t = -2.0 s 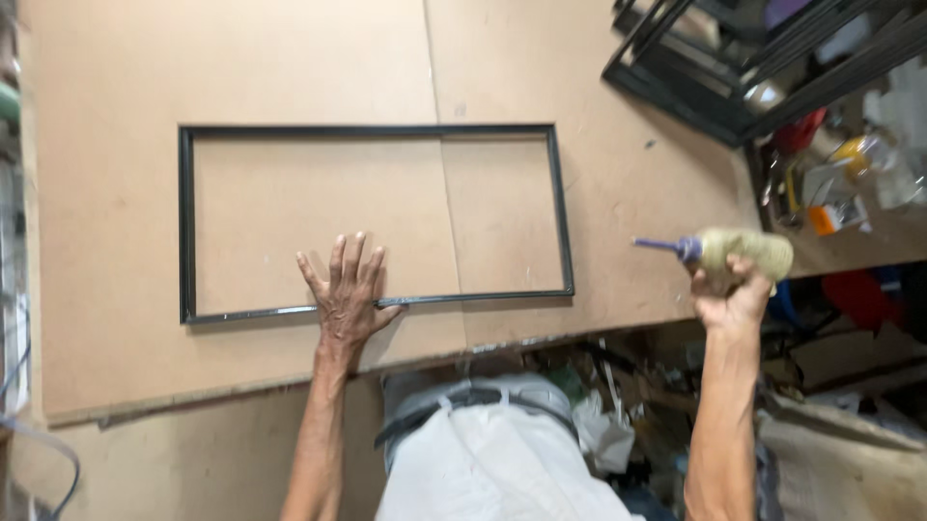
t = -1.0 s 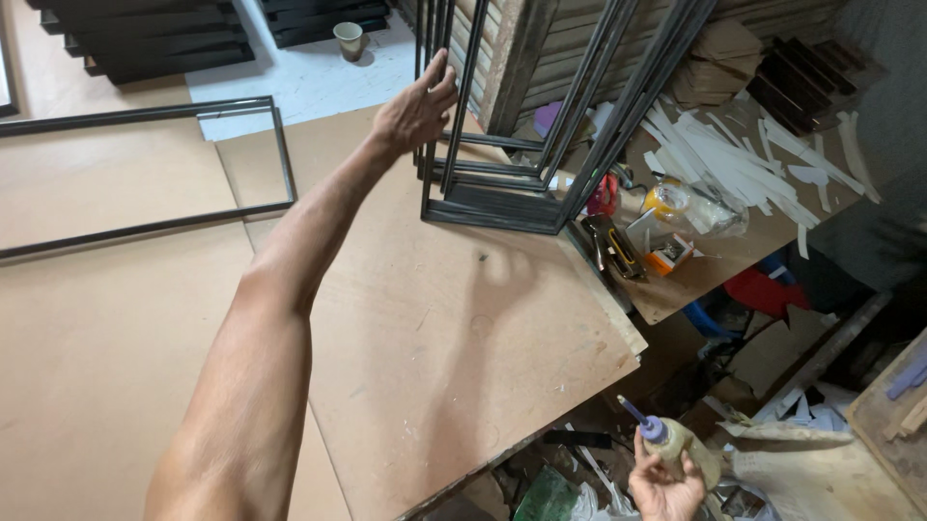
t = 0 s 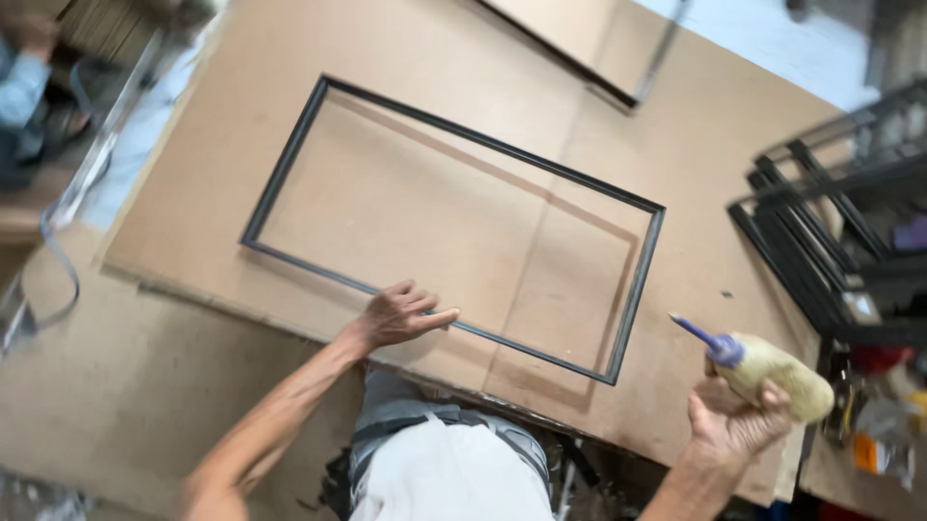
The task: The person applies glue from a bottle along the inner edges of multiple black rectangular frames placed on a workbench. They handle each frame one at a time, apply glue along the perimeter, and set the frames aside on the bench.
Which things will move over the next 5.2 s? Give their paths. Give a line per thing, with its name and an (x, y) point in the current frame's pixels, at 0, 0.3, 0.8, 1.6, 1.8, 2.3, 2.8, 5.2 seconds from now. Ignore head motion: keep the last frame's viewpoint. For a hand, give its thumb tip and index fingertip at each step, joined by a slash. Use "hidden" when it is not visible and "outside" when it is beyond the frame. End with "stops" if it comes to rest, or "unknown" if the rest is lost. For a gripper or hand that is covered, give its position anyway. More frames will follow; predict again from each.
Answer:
yellowish glue bottle with purple nozzle: (768, 376) (560, 223) (350, 181) (323, 207) (328, 196) (355, 132) (367, 73) (598, 367)
black rectangular frame: (461, 232) (390, 242) (370, 219) (355, 210) (353, 213) (349, 202) (351, 197) hidden
left hand: (441, 320)/(457, 309) (349, 289)/(302, 268) (283, 251)/(208, 241) (305, 269)/(237, 259) (302, 272)/(236, 260) (297, 275)/(233, 263) (295, 278)/(229, 262) unknown
right hand: (760, 387)/(769, 364) (537, 240)/(549, 198) (349, 206)/(344, 159) (320, 229)/(317, 191) (323, 217)/(323, 178) (347, 149)/(350, 120) (360, 87)/(360, 70) (583, 366)/(604, 331)

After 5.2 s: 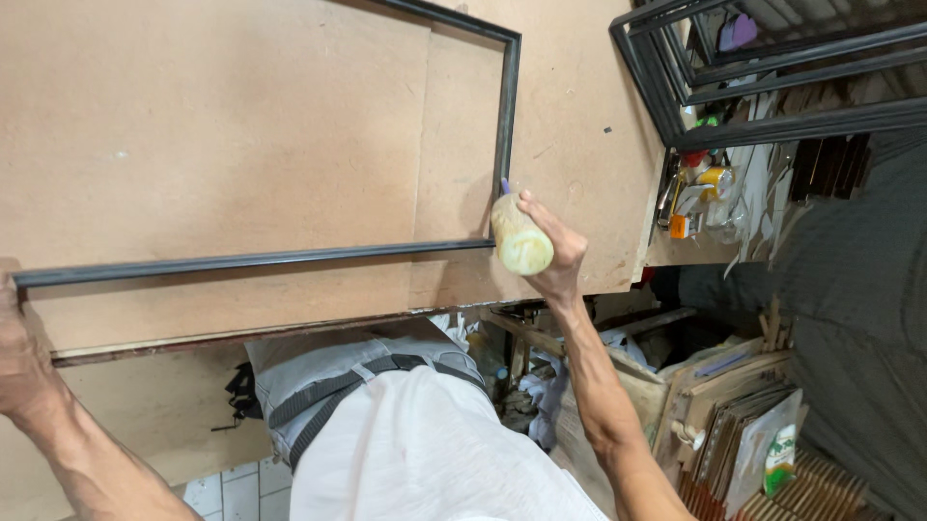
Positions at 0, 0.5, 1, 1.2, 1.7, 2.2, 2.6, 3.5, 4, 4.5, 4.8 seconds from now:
yellowish glue bottle with purple nozzle: (520, 236) (546, 246) (432, 191) (324, 182) outside (9, 168) (423, 188) (599, 282) (602, 301) (623, 248) (591, 144)
black rectangular frame: hidden hidden (196, 170) (212, 160) (201, 106) (231, 117) (238, 108) outside stops
black rectangular frame: hidden hidden hidden hidden hidden hidden hidden (802, 66) (798, 67) outside (293, 75)
right hand: (503, 236)/(523, 199) (524, 258)/(538, 222) (426, 221)/(418, 191) (329, 219)/(307, 185) outside (17, 224)/outside (417, 212)/(416, 181) (609, 288)/(605, 266) (613, 314)/(608, 285) (629, 263)/(626, 236) (596, 154)/(583, 122)

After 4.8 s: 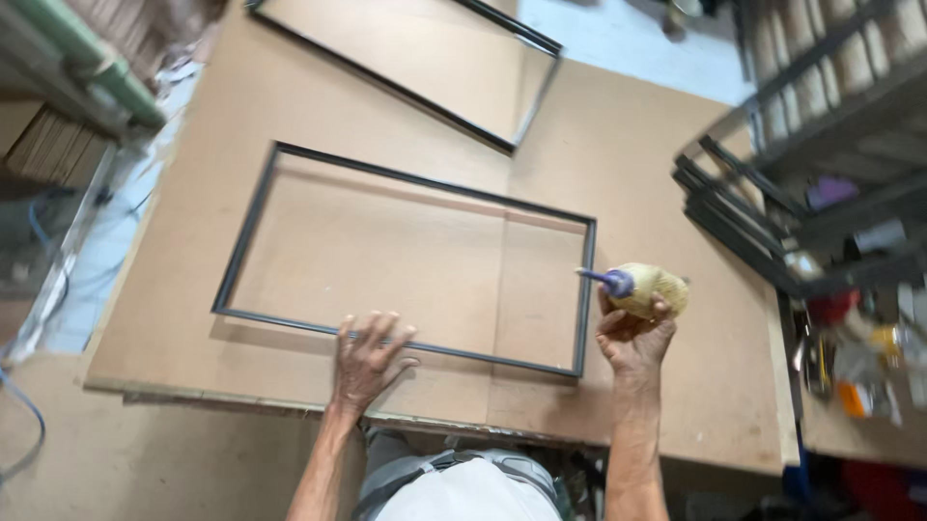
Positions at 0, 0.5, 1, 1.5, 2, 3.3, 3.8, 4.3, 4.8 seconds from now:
yellowish glue bottle with purple nozzle: (645, 291) (386, 226) (317, 251) (313, 269) (328, 209) (393, 194) (585, 228) (608, 236) (576, 307)
black rectangular frame: (413, 260) (393, 266) (375, 262) (372, 258) (377, 259) (402, 267) (405, 282) (402, 284) (398, 288)
left hand: (407, 352)/(399, 321) (301, 314)/(218, 310) (307, 326)/(228, 318) (300, 326)/(231, 325) (301, 330)/(230, 328) (293, 324)/(216, 318) (291, 326)/(209, 324) (286, 326)/(207, 323) (287, 339)/(210, 335)
right hand: (648, 297)/(635, 274) (381, 242)/(381, 231) (317, 264)/(315, 253) (306, 284)/(309, 259) (320, 220)/(321, 200) (372, 203)/(391, 163) (565, 226)/(578, 212) (588, 237)/(610, 215) (570, 309)/(581, 280)

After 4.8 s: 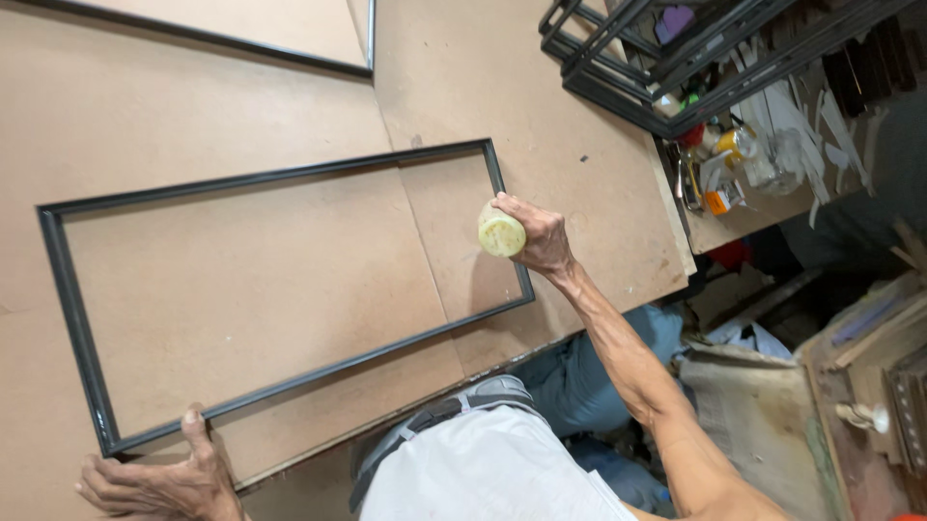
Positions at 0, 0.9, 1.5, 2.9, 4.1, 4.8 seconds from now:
yellowish glue bottle with purple nozzle: (501, 230) (521, 262) (203, 343) (607, 256) (599, 301) (632, 264)
black rectangular frame: (301, 282) (300, 279) (331, 257) (265, 188) outside outside
left hand: (198, 404)/(87, 451) (203, 417)/(92, 458) (250, 393)/(101, 448) (299, 270)/(274, 245) (411, 284)/(407, 271) (609, 52)/(622, 35)
right hand: (495, 234)/(497, 202) (521, 285)/(515, 256) (228, 356)/(190, 326) (611, 253)/(608, 246) (613, 309)/(585, 291) (654, 266)/(634, 247)

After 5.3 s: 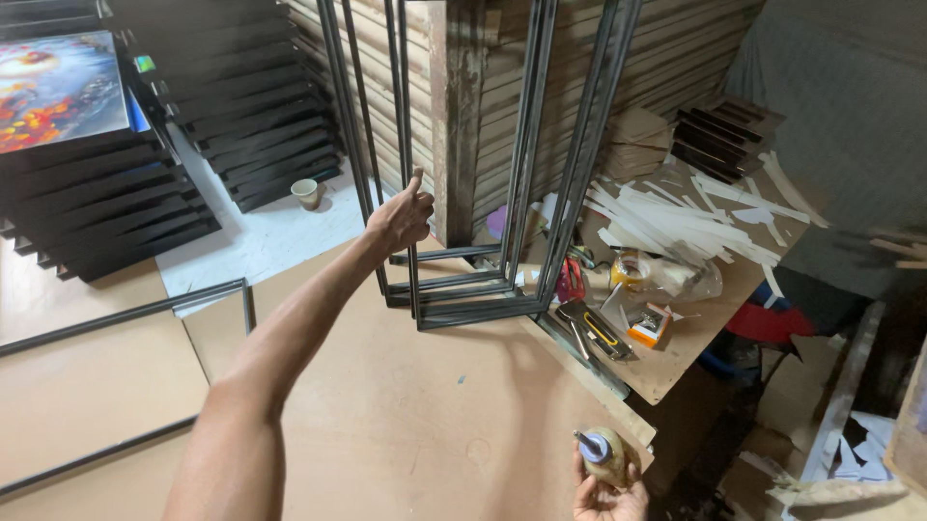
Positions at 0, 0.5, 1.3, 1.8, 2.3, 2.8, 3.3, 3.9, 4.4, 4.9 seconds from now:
yellowish glue bottle with purple nozzle: (604, 456) (652, 484) outside outside outside outside outside outside (230, 505) (336, 431)
black rectangular frame: (500, 145) (171, 388) outside outside outside outside outside outside outside outside
left hand: (406, 231)/(405, 229) (291, 478)/(270, 474) outside outside outside outside outside outside outside outside
right hand: (633, 451)/(598, 427) (683, 490)/(636, 459) outside outside outside outside outside outside outside/(209, 492) (313, 446)/(318, 417)

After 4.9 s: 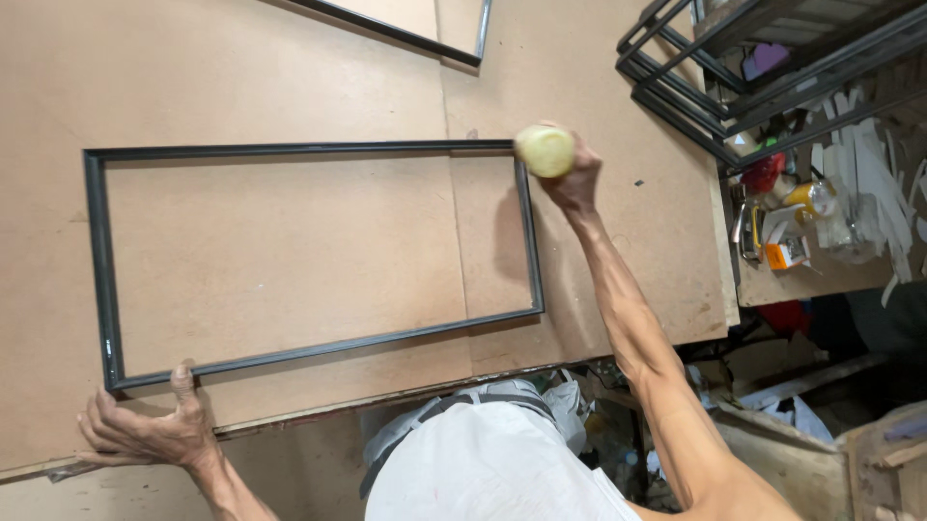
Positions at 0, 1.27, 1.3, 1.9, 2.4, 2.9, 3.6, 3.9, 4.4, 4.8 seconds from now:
yellowish glue bottle with purple nozzle: (545, 149) (554, 305) (545, 300) (114, 311) (353, 273) (588, 235) (623, 252) (636, 274) (660, 299) hidden
black rectangular frame: (322, 253) (309, 267) (309, 267) (252, 285) (275, 271) (329, 262) (298, 220) (300, 216) outside outside
right hand: (518, 148)/(536, 125) (542, 318)/(540, 296) (536, 320)/(532, 293) (131, 327)/(115, 290) (354, 284)/(340, 266) (586, 239)/(583, 220) (631, 255)/(620, 233) (645, 278)/(636, 264) (690, 289)/(680, 273) (742, 285)/(734, 271)

